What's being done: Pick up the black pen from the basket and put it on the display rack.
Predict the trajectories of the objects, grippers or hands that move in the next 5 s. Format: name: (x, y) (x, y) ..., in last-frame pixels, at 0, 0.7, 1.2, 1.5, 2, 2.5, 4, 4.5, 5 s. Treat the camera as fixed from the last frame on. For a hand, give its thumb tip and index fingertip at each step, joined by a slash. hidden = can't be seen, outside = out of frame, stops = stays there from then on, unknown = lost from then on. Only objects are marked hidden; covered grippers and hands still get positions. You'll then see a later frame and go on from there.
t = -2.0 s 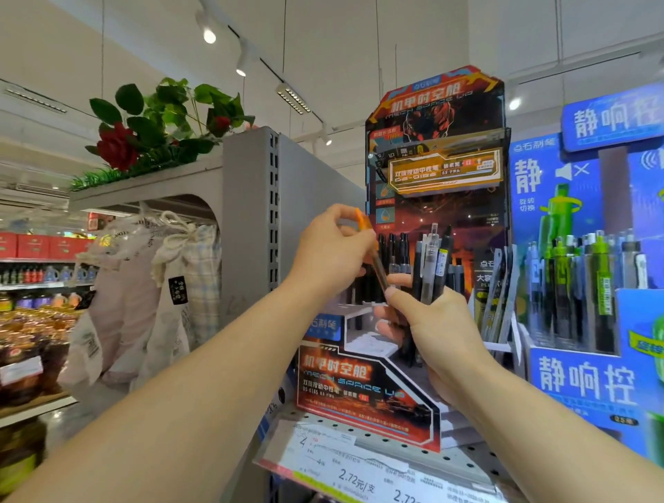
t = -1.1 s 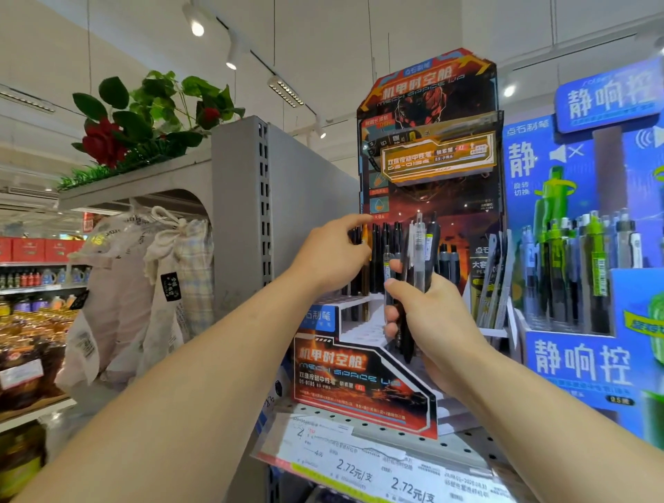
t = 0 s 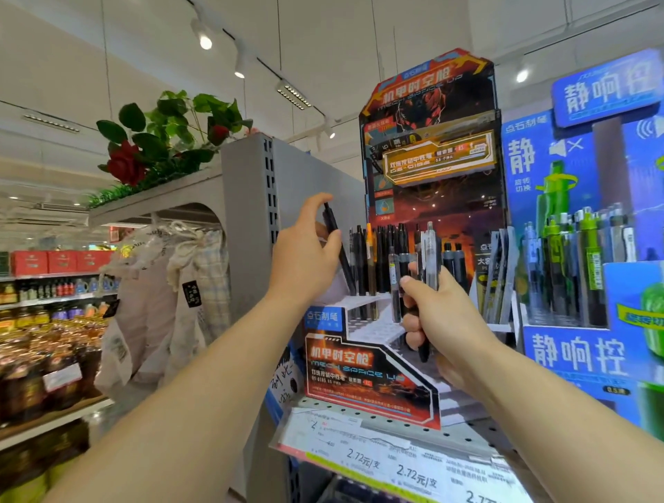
bunch of black and clear pens: (427, 275) (411, 278) (411, 280) (424, 276) (429, 277) (427, 275) (427, 282) (430, 279) (415, 285)
black pen: hidden hidden (392, 269) (389, 291) (335, 258) (347, 248) hidden hidden hidden
black pen: hidden hidden hidden hidden hidden hidden (343, 246) (355, 244) (365, 260)
left hand: (336, 227)/(329, 191) (347, 245)/(338, 198) (391, 245)/(387, 224) (374, 247)/(376, 245) (322, 226)/(322, 211) (349, 210)/(346, 196) (336, 208)/(327, 193) (353, 204)/(357, 189) (367, 219)/(371, 201)
right hand: (403, 276)/(402, 271) (385, 277)/(379, 276) (381, 281)/(380, 274) (395, 276)/(387, 267) (410, 268)/(412, 264) (410, 276)/(406, 259) (407, 272)/(395, 261) (413, 272)/(403, 260) (399, 277)/(395, 271)

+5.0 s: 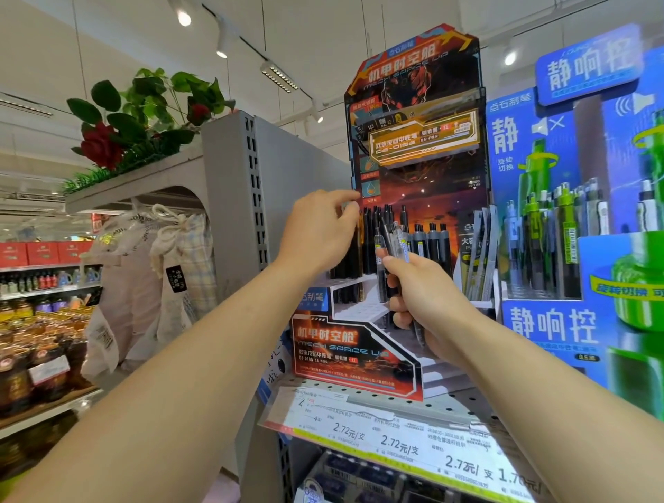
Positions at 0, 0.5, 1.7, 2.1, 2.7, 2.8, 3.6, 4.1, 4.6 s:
clear pen: hidden hidden (414, 257) (411, 265) (391, 261) (387, 260) (372, 271) (284, 213) (289, 234)
left hand: (352, 200)/(357, 182) (353, 230)/(352, 192) (317, 207)/(308, 183) (309, 200)/(301, 158) (318, 230)/(309, 200) (317, 230)/(310, 199) (329, 278)/(296, 257) (332, 306)/(320, 273) (340, 305)/(310, 267)
right hand: (385, 257)/(382, 252) (382, 259)/(368, 254) (410, 234)/(389, 230) (406, 245)/(394, 225) (390, 255)/(377, 232) (386, 260)/(377, 235) (391, 251)/(386, 235) (328, 186)/(333, 123) (336, 211)/(330, 158)

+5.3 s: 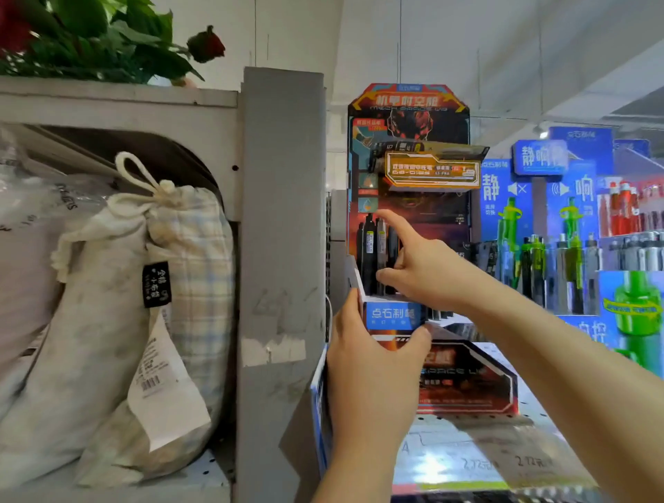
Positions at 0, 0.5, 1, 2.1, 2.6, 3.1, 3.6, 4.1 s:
clear pen: (382, 254) (465, 257) hidden hidden hidden hidden hidden hidden
left hand: (428, 324)/(355, 278) (614, 366)/(552, 304) outside outside outside outside outside outside
right hand: (378, 271)/(376, 205) (644, 331)/(634, 257) outside outside outside outside outside outside

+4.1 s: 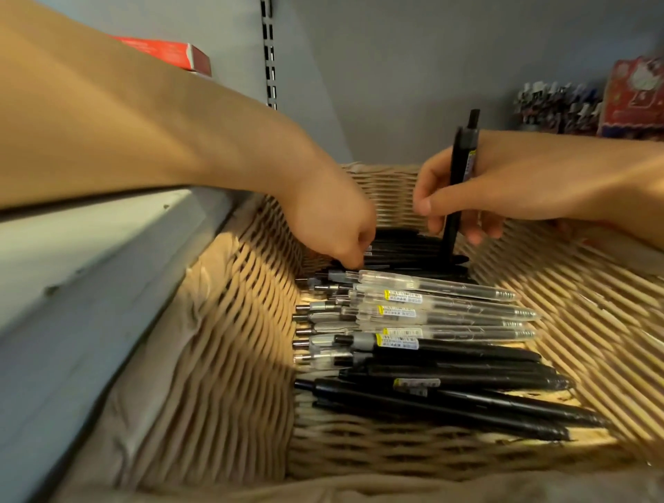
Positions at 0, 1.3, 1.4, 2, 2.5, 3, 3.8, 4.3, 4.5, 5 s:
bunch of black pens: hidden (457, 213) (458, 213) (462, 211) (460, 211) (462, 205) (460, 206) (457, 180) (456, 193) (465, 188)
black pen: hidden hidden hidden (427, 208) (445, 199) hidden hidden hidden hidden hidden
black pen: hidden hidden hidden hidden hidden (388, 268) (430, 203) hidden hidden hidden
left hand: (366, 257)/(341, 257) (362, 258)/(358, 261) (370, 263)/(366, 264) (425, 172)/(426, 171) (403, 251)/(402, 242) (357, 268)/(357, 262) (398, 210)/(408, 184) unknown
right hand: (405, 200)/(409, 213) (410, 200)/(426, 211) (411, 202)/(434, 214) (420, 222)/(444, 219) (430, 217)/(437, 222) (418, 210)/(446, 219) (422, 224)/(426, 223) (423, 190)/(422, 191) (435, 209)/(420, 207) (424, 198)/(435, 198)

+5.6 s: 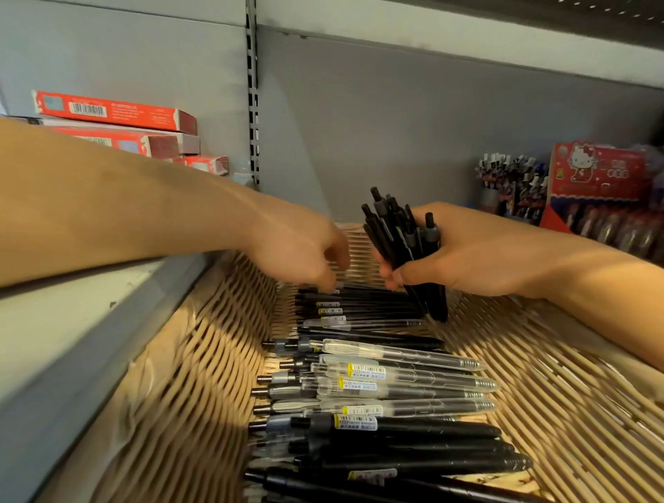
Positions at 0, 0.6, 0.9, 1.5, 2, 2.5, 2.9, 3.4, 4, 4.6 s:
bunch of black pens: (411, 255) (413, 257) (414, 257) (410, 258) (411, 270) (415, 245) (410, 266) (413, 260) (413, 255) (431, 212)
black pen: hidden (359, 305) (378, 290) (383, 254) hidden hidden hidden hidden hidden hidden
black pen: hidden (348, 322) (345, 301) (374, 280) (394, 278) hidden hidden hidden hidden hidden
black pen: hidden hidden hidden hidden hidden hidden (363, 301) (390, 261) hidden hidden
black pen: hidden hidden hidden hidden hidden hidden hidden (359, 293) (383, 285) hidden
left hand: (338, 283)/(346, 264) (313, 312)/(311, 307) (348, 281)/(354, 295) (375, 254)/(391, 260) (379, 285)/(377, 280) (394, 328)/(349, 343) (338, 301)/(351, 290) (340, 293)/(342, 290) (365, 255)/(343, 261) (403, 162)/(410, 167)
right hand: (386, 282)/(382, 270) (379, 279)/(387, 276) (379, 278)/(390, 274) (380, 283)/(369, 262) (384, 291)/(373, 279) (377, 259)/(380, 255) (379, 295)/(394, 286) (385, 291)/(400, 274) (384, 276)/(388, 265) (394, 234)/(383, 223)

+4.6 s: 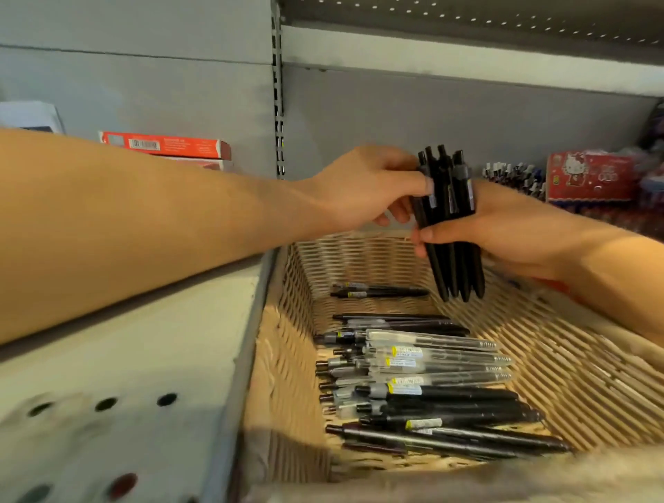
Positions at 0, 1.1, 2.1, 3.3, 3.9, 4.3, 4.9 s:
bunch of black pens: (449, 223) (55, 186) hidden hidden hidden hidden hidden
left hand: (424, 184)/(429, 188) outside unknown
right hand: (418, 242)/(409, 233) (14, 176)/outside unknown

